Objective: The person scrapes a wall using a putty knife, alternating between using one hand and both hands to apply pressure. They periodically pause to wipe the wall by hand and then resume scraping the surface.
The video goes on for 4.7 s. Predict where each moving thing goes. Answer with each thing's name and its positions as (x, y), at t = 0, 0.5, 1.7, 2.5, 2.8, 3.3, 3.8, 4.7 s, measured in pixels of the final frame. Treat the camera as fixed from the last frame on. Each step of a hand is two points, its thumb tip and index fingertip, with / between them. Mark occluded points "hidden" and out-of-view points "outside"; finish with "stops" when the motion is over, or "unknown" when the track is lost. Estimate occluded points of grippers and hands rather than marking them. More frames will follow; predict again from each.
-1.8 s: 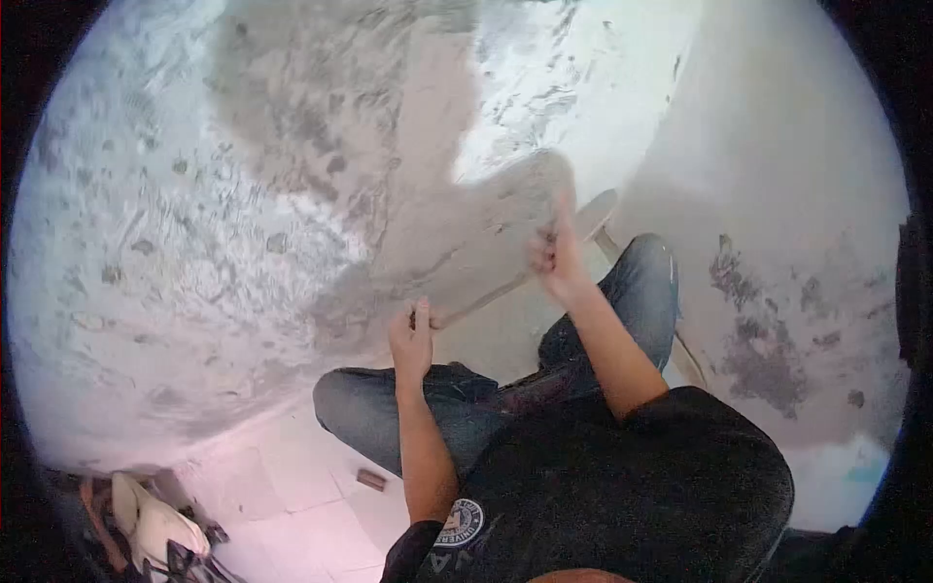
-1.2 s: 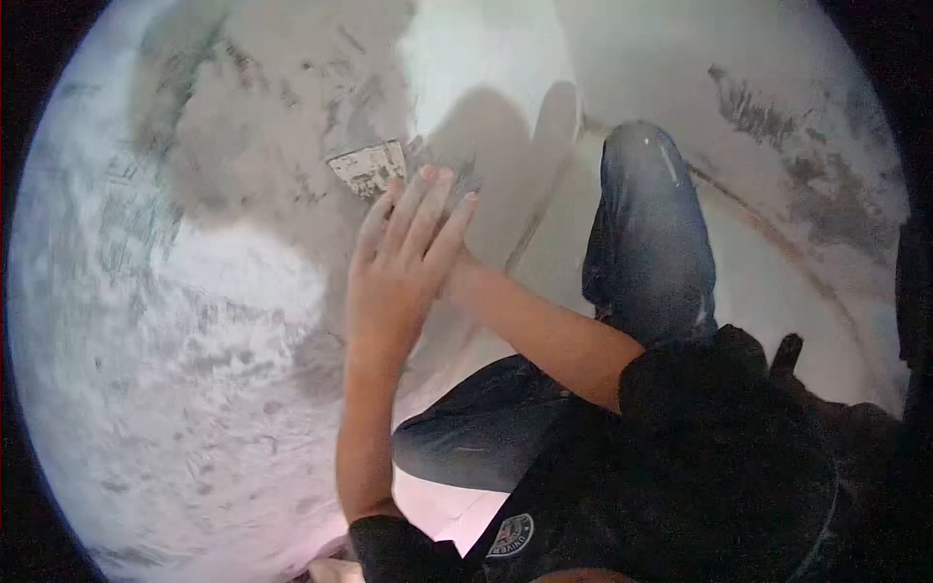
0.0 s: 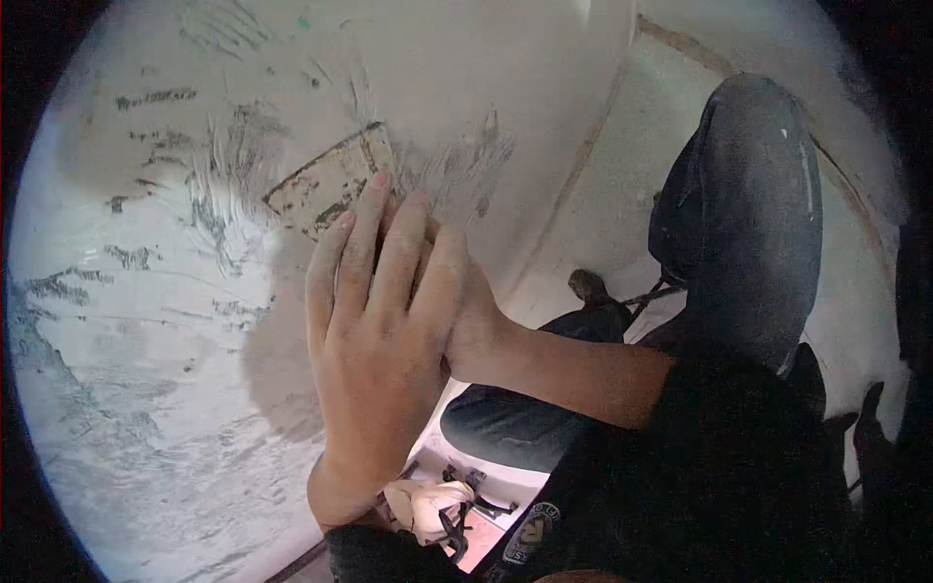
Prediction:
paint-stained putty knife: (344, 192) (335, 189) (383, 146) (343, 142) (348, 116) (337, 109) (336, 101) (531, 201)
left hand: (417, 309)/(440, 239) (444, 296)/(439, 236) (478, 216)/(458, 170) (440, 229)/(427, 153) (446, 217)/(430, 134) (442, 195)/(423, 112) (449, 187)/(423, 104) (647, 303)/(640, 317)
right hand: (370, 276)/(357, 229) (378, 240)/(354, 224) (368, 230)/(349, 244) (377, 167)/(363, 161) (386, 175)/(382, 166) (391, 131)/(377, 135) (381, 116)/(368, 122) (516, 188)/(547, 187)

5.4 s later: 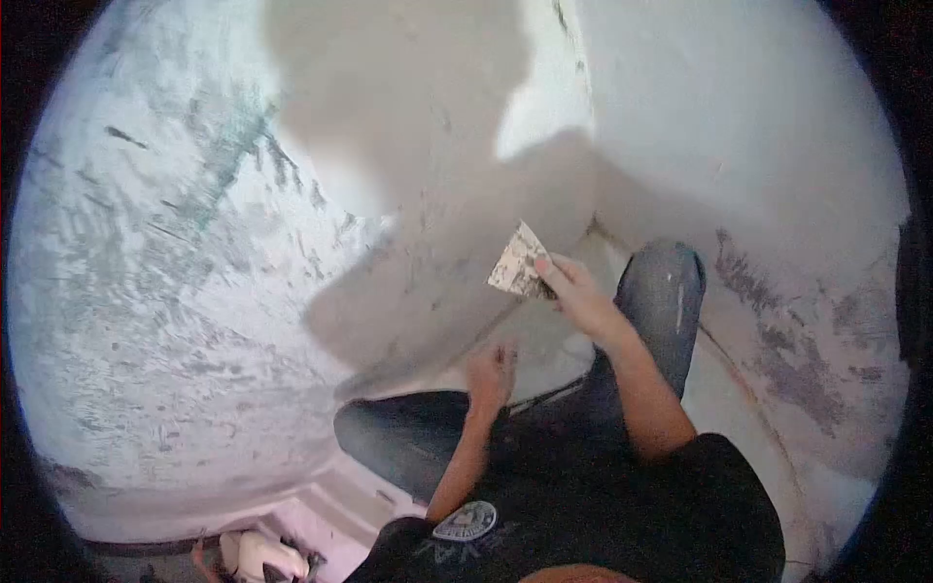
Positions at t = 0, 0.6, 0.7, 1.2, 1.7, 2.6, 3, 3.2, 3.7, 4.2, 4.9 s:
paint-stained putty knife: (532, 273) (416, 214) (417, 223) (418, 215) (412, 201) (402, 191) (405, 189) (414, 199) (406, 183) (408, 178) (414, 200)
left hand: (512, 353)/(506, 363) (446, 269)/(472, 228) (448, 268)/(471, 232) (460, 252)/(472, 222) (457, 253)/(466, 221) (459, 224)/(466, 197) (459, 232)/(467, 204) (458, 230)/(470, 200) (463, 221)/(472, 190) (468, 220)/(473, 188) (460, 252)/(474, 222)
right hand: (536, 264)/(528, 274) (439, 240)/(438, 223) (440, 244)/(439, 227) (444, 241)/(441, 229) (436, 239)/(432, 225) (426, 236)/(423, 225) (433, 229)/(433, 213) (434, 220)/(429, 219) (437, 210)/(434, 204) (434, 207)/(434, 201) (431, 241)/(427, 233)

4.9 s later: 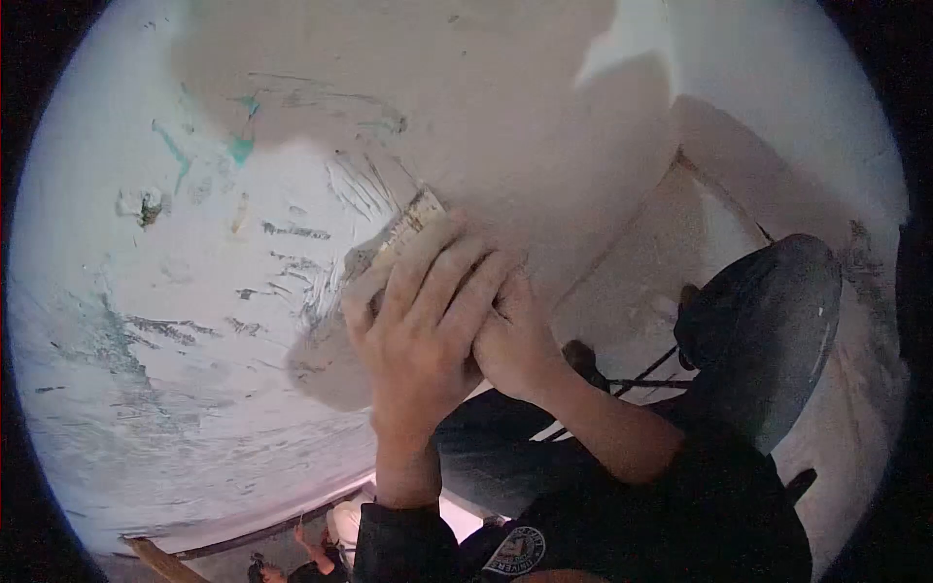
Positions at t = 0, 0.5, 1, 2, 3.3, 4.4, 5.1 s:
paint-stained putty knife: (405, 240) (402, 240) (398, 226) (408, 252) (414, 231) (405, 239) (380, 212)
left hand: (489, 309)/(500, 265) (489, 310)/(497, 272) (495, 298)/(503, 258) (489, 310)/(497, 271) (489, 303)/(505, 269) (514, 299)/(504, 264) (499, 265)/(495, 230)
right hand: (448, 294)/(445, 270) (448, 297)/(437, 289) (447, 291)/(439, 270) (443, 287)/(429, 274) (454, 277)/(441, 262) (452, 292)/(449, 281) (432, 268)/(435, 259)

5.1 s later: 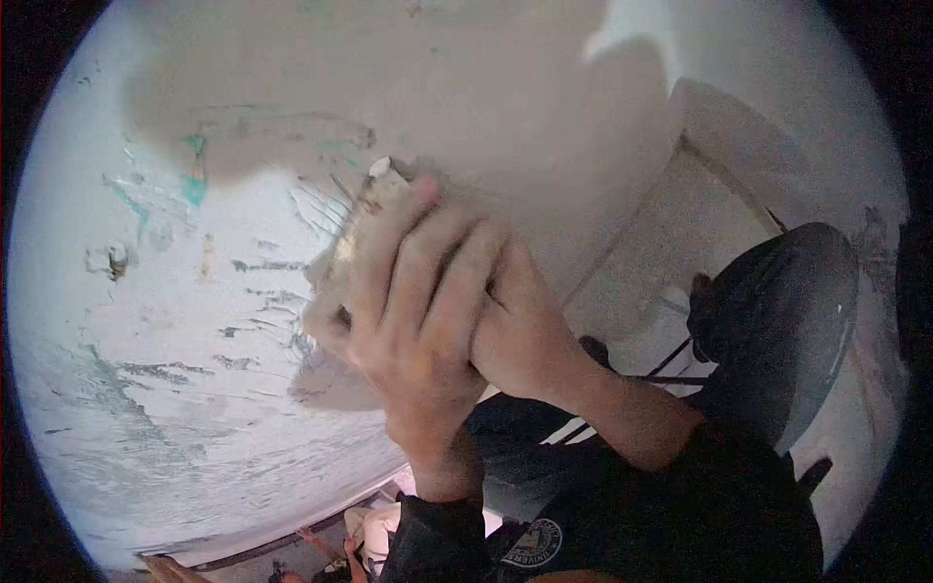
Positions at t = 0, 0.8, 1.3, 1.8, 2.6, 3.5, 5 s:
paint-stained putty knife: (370, 223) (407, 189) (491, 280) (542, 440) (581, 275) (448, 340) (432, 246)
left hand: (507, 274)/(501, 237) (519, 257)/(527, 214) (537, 399)/(526, 360) (486, 476)/(443, 455) (653, 541)/(658, 501) (569, 493)/(535, 431) (599, 405)/(515, 285)
right hand: (432, 282)/(436, 270) (455, 237)/(444, 219) (508, 305)/(489, 302) (543, 447)/(542, 433) (596, 291)/(590, 300) (489, 345)/(502, 307) (467, 303)/(443, 291)

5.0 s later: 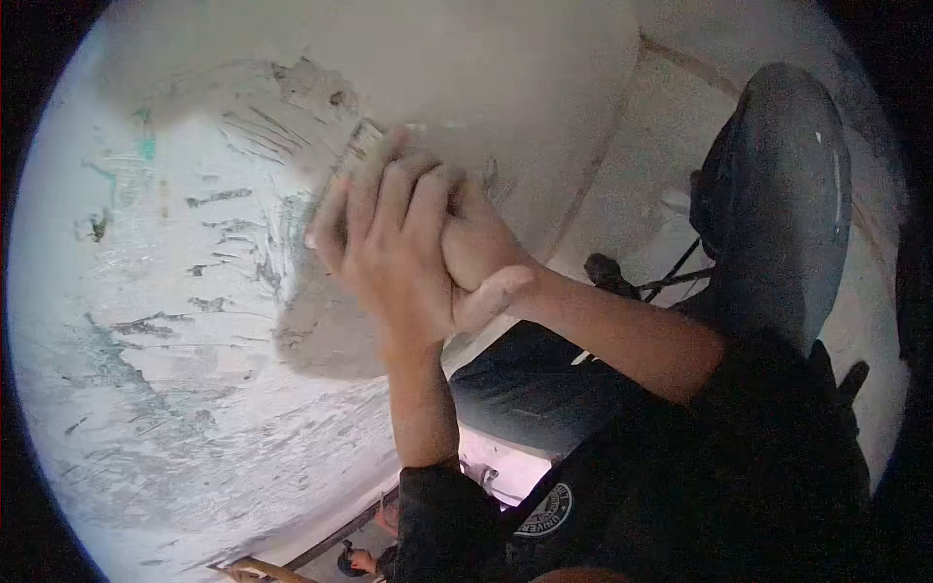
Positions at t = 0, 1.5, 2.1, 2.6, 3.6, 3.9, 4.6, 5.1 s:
paint-stained putty knife: (359, 168) (374, 196) (367, 181) (366, 180) (588, 225) (547, 262) (372, 493) (563, 371)
left hand: (553, 285)/(449, 186) (543, 286)/(463, 193) (565, 268)/(472, 178) (541, 255)/(465, 183) (733, 407)/(723, 359) (670, 361)/(657, 321) (473, 496)/(486, 484) (546, 471)/(546, 472)
right hand: (410, 214)/(392, 212) (407, 268)/(394, 241) (411, 269)/(400, 227) (391, 236)/(386, 215) (587, 226)/(594, 220) (561, 281)/(554, 259) (395, 560)/(432, 455) (563, 392)/(582, 357)

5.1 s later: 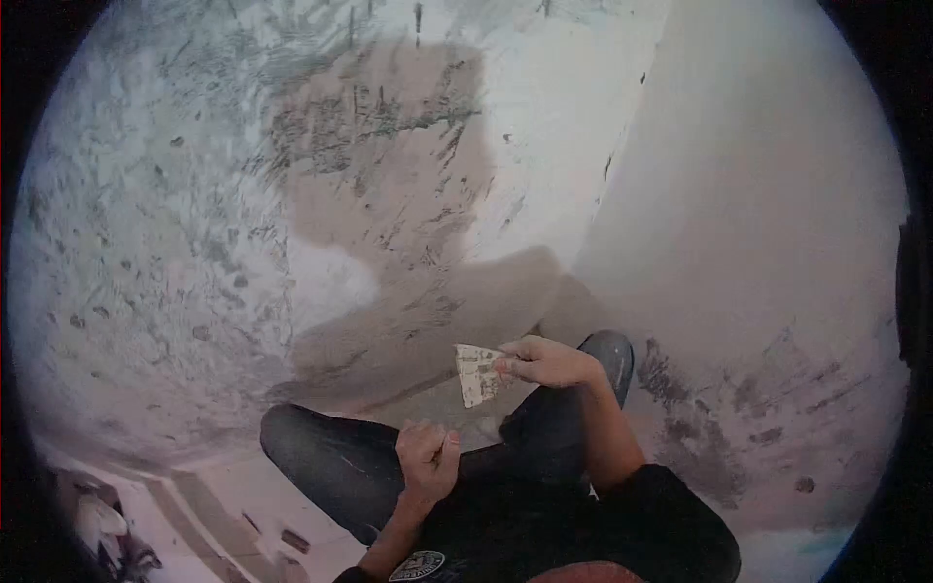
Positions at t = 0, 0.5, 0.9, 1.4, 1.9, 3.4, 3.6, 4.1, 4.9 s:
paint-stained putty knife: (488, 372) (604, 263) (584, 260) (479, 267) (479, 256) (478, 247) (481, 243) (483, 245) (437, 317)
left hand: (455, 433)/(436, 453) (426, 430)/(412, 448) (424, 437)/(413, 447) (496, 326)/(502, 298) (505, 303)/(489, 288) (526, 293)/(503, 275) (525, 288)/(502, 273) (532, 290)/(505, 276) (461, 331)/(442, 307)
right hand: (495, 373)/(492, 377) (568, 308)/(552, 305) (589, 277)/(578, 285) (472, 292)/(459, 282) (460, 288)/(452, 278) (459, 275)/(451, 272) (474, 266)/(461, 268) (456, 279)/(457, 265) (451, 316)/(434, 331)

